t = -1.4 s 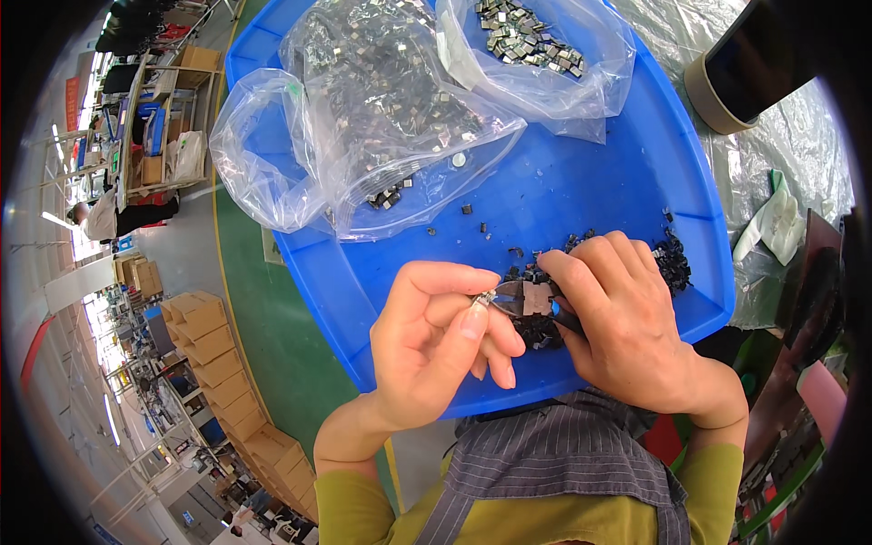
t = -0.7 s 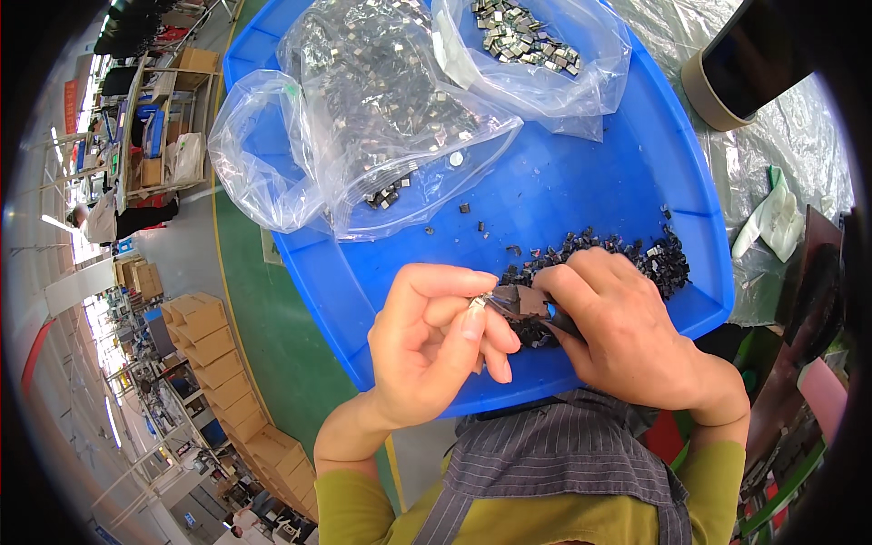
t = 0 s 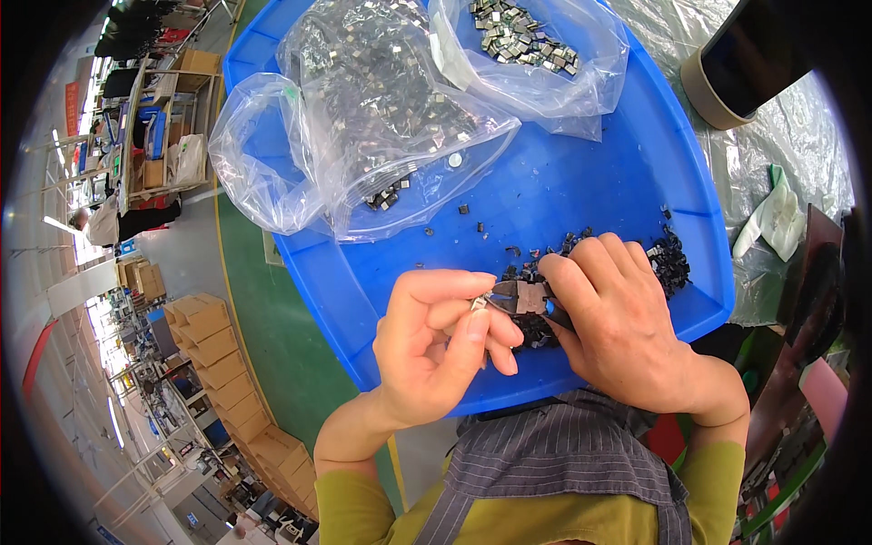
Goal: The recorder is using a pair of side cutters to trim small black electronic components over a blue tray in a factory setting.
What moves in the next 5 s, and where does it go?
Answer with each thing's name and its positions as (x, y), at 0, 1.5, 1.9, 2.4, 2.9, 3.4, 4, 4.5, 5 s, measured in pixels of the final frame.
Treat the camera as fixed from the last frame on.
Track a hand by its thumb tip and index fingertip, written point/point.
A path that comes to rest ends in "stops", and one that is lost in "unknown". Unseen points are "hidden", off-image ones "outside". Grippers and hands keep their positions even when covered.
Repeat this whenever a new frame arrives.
left hand: (474, 319)/(478, 274) (444, 301)/(473, 282) (458, 306)/(478, 284) (465, 312)/(478, 285) (475, 310)/(476, 281) (450, 298)/(470, 270) (462, 302)/(479, 274) (451, 284)/(488, 279) (457, 304)/(473, 269)
right hand: (562, 315)/(551, 276) (570, 305)/(544, 269) (566, 308)/(544, 270) (565, 309)/(544, 268) (576, 310)/(544, 266) (573, 315)/(544, 272) (578, 308)/(545, 257) (567, 317)/(542, 275) (537, 332)/(532, 289)

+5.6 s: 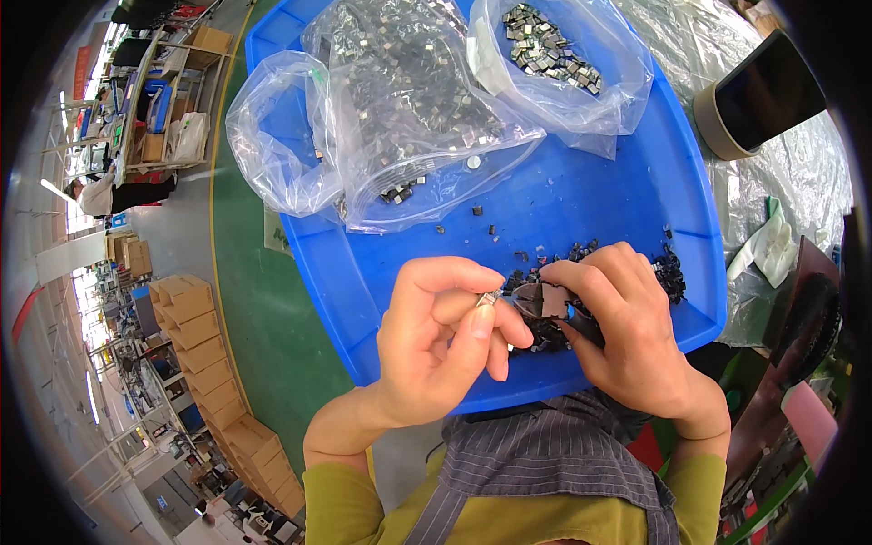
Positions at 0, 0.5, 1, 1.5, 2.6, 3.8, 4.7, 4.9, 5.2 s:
side cutters with dark handles: (556, 302) (551, 304) (549, 307) (545, 306) (544, 305) (552, 339) (558, 314) (594, 270) (561, 308)
small black and silver electronic component: (488, 298) (491, 308) (489, 312) (487, 312) (488, 307) (509, 326) (517, 293) (457, 328) (504, 300)
left hand: (483, 313)/(482, 271) (485, 318)/(489, 275) (491, 322)/(492, 279) (489, 323)/(487, 279) (487, 319)/(488, 276) (494, 330)/(526, 264) (500, 302)/(506, 283) (459, 317)/(479, 299) (489, 305)/(489, 294)
right hand: (568, 315)/(553, 272) (581, 317)/(555, 263) (579, 318)/(554, 258) (575, 318)/(551, 263) (569, 321)/(550, 265) (542, 375)/(530, 340) (540, 348)/(541, 315) (568, 310)/(572, 282) (550, 343)/(547, 301)

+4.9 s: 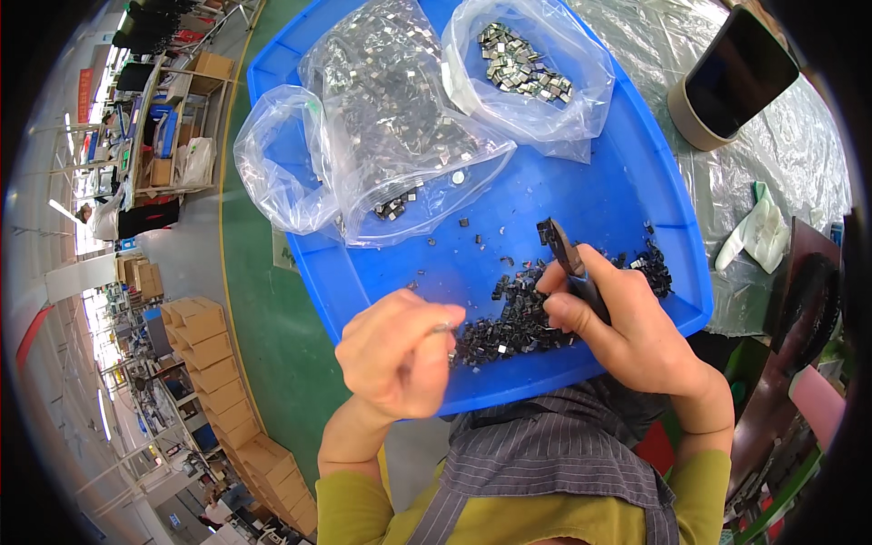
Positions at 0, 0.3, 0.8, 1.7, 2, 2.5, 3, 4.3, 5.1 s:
side cutters with dark handles: (574, 268) (544, 306) (581, 321) (580, 296) (578, 296) (588, 278) (557, 284) (571, 297) (559, 302)
small black and silver electronic component: (444, 327) (487, 300) (491, 298) hidden hidden hidden hidden hidden hidden
left hand: (447, 317)/(461, 299) (474, 306)/(471, 294) (471, 304)/(479, 300) (416, 238)/(422, 219) (444, 177)/(447, 163) (444, 211)/(451, 194) (498, 289)/(511, 244) (514, 288)/(549, 251) (494, 294)/(486, 276)
right hand: (549, 308)/(554, 282) (535, 340)/(531, 301) (577, 332)/(562, 262) (569, 315)/(574, 277) (561, 315)/(568, 279) (565, 302)/(569, 264) (547, 310)/(539, 253) (556, 318)/(567, 299) (548, 329)/(545, 304)

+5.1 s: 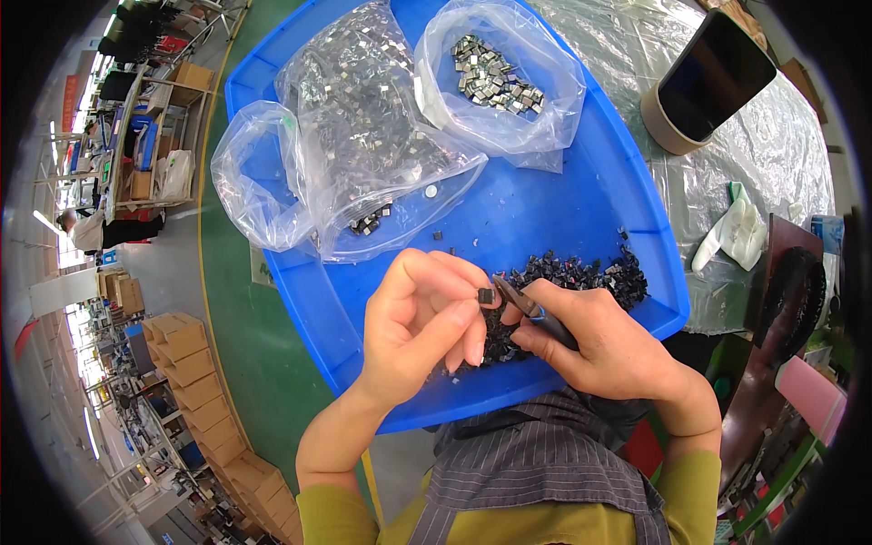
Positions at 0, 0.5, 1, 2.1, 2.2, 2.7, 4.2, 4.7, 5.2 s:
side cutters with dark handles: (533, 311) (527, 318) (523, 316) (526, 321) (525, 315) (523, 321) (516, 309) (514, 322) (514, 310)
small black and silver electronic component: (485, 296) (485, 299) (484, 294) (486, 301) (486, 296) (491, 315) (463, 315) stops
left hand: (466, 306)/(458, 288) (471, 300)/(458, 287) (468, 299)/(464, 285) (475, 302)/(474, 289) (475, 298)/(474, 278) (472, 319)/(496, 256) (469, 323)/(461, 284) (463, 327)/(461, 290) (469, 323)/(468, 278)
right hand: (523, 337)/(519, 314) (521, 348)/(515, 322) (510, 349)/(518, 317) (511, 355)/(517, 326) (510, 348)/(522, 320) (515, 351)/(520, 327) (542, 315)/(525, 271) (527, 337)/(530, 310) (531, 322)/(524, 276)

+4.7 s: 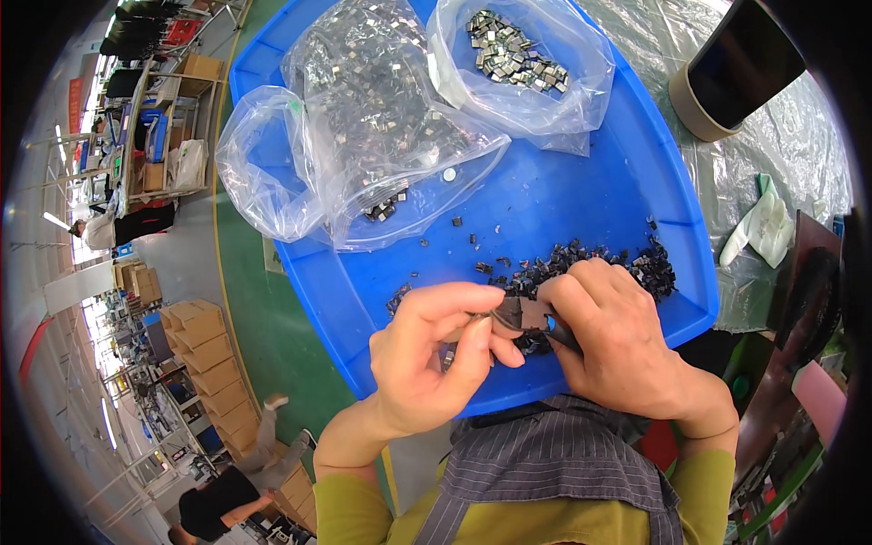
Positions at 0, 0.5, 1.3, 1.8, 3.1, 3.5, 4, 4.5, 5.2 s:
right hand: (549, 332)/(553, 305) (554, 316)/(548, 269) (551, 336)/(545, 300) (564, 322)/(545, 265) (556, 311)/(547, 268) (558, 324)/(548, 277) (556, 311)/(549, 265) (555, 325)/(547, 292) (554, 316)/(544, 272)

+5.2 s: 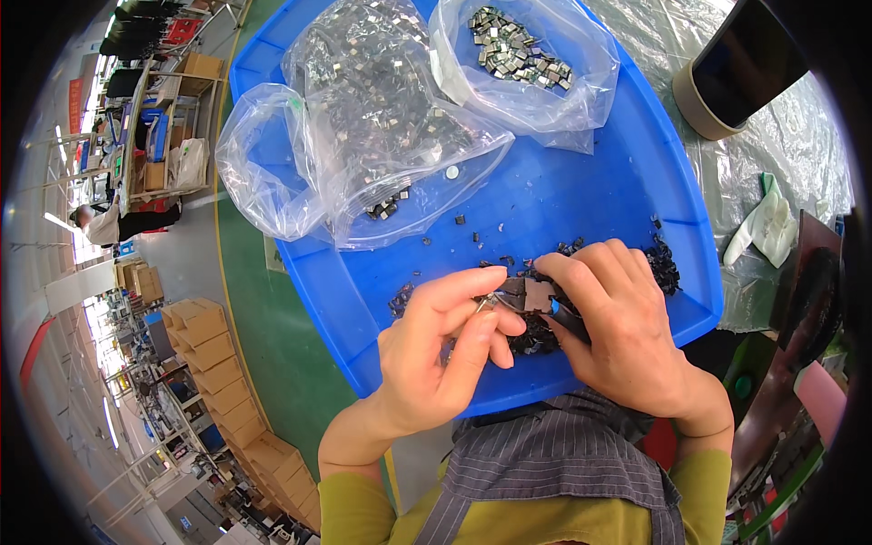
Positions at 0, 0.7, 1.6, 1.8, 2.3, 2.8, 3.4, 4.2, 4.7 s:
side cutters with dark handles: (541, 297) (539, 301) (541, 328) (542, 329) (543, 318) (546, 323) (546, 335) (573, 283) (557, 318)
small black and silver electronic component: (485, 301) (484, 304) (490, 314) (495, 317) (500, 301) (501, 312) (500, 319) (484, 334) (510, 314)
left hand: (484, 313)/(490, 265) (489, 313)/(492, 268) (480, 317)/(490, 235) (485, 321)/(499, 237) (498, 306)/(504, 292) (494, 313)/(497, 307) (491, 320)/(497, 322) (490, 319)/(484, 299) (501, 320)/(498, 312)
right hand: (559, 314)/(550, 270) (558, 313)/(550, 268) (538, 356)/(525, 323) (533, 364)/(524, 334) (534, 352)/(543, 325) (537, 359)/(544, 330) (536, 373)/(536, 335) (551, 326)/(553, 303) (545, 358)/(533, 315)

